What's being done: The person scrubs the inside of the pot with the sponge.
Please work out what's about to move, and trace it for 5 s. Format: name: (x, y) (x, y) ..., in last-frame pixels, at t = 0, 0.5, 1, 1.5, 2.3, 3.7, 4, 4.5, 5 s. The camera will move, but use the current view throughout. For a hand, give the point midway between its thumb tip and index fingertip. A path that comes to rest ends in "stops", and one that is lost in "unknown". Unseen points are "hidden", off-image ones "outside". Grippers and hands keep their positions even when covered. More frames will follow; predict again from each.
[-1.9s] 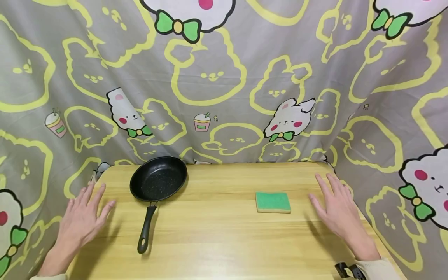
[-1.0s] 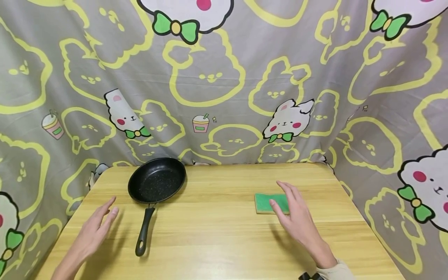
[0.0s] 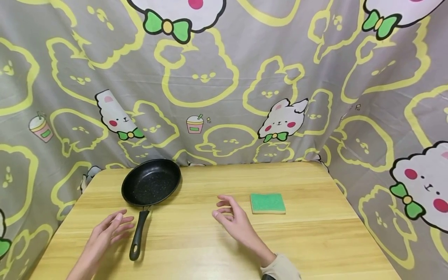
black frying pan: (151, 186) (151, 186) (151, 186) (151, 186) (151, 186) (168, 189) (178, 191) (191, 191) (204, 191)
left hand: (121, 214) (129, 219) (133, 222) (136, 221) (141, 221) (163, 226) (173, 227) (190, 229) (204, 231)
right hand: (214, 206) (190, 216) (163, 233) (142, 246) (133, 248) (160, 255) (172, 256) (189, 258) (204, 261)

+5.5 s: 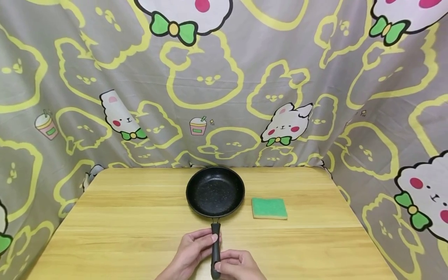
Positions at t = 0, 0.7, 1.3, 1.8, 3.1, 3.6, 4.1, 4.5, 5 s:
green and yellow sponge: (269, 208) (269, 208) (269, 208) (269, 208) (266, 207) (268, 203) (259, 199) (242, 197) (229, 193)
right hand: (215, 266) (219, 263) (244, 232) (253, 195) (261, 210) (264, 205) (255, 200) (239, 199) (227, 194)

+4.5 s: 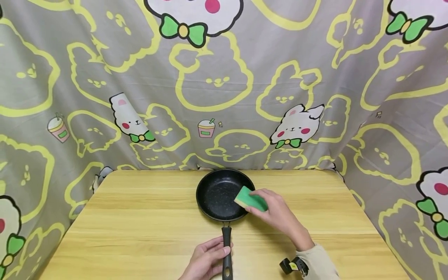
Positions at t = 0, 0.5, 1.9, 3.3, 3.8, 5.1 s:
green and yellow sponge: (251, 201) (238, 196) (235, 206) (209, 210) (202, 201) (202, 184)
right hand: (248, 202) (235, 197) (236, 208) (206, 211) (197, 203) (198, 186)

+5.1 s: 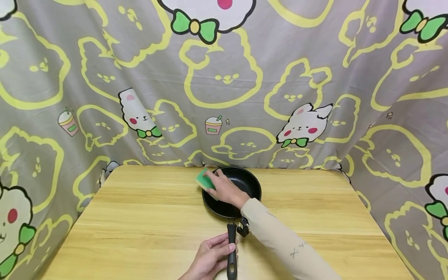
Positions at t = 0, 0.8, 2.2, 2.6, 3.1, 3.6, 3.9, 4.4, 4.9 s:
green and yellow sponge: (208, 181) (216, 174) (236, 177) (239, 179) (242, 187) (243, 197) (241, 204) (230, 208) (222, 205)
right hand: (204, 183) (213, 176) (236, 182) (240, 185) (242, 191) (244, 199) (242, 208) (230, 212) (221, 207)

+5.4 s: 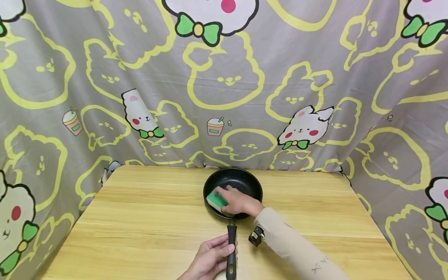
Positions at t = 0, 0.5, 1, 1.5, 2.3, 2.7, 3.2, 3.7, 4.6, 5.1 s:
green and yellow sponge: (218, 200) (218, 193) (219, 188) (227, 186) (237, 187) (238, 192) (236, 200) (229, 205) (221, 202) (216, 196)
right hand: (217, 204) (217, 196) (220, 191) (228, 189) (239, 191) (240, 196) (237, 204) (230, 209) (219, 203) (213, 193)

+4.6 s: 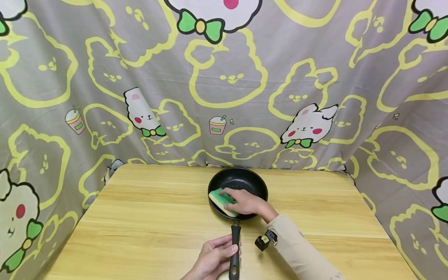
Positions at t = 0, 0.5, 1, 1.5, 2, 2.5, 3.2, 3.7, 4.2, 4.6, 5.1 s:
green and yellow sponge: (223, 201) (219, 195) (219, 186) (224, 177) (230, 175) (239, 174) (251, 179) (256, 187) (255, 197) (252, 204) (243, 211)
right hand: (221, 202) (215, 192) (217, 187) (223, 180) (229, 177) (240, 179) (252, 185) (258, 192) (258, 201) (254, 208) (245, 215)

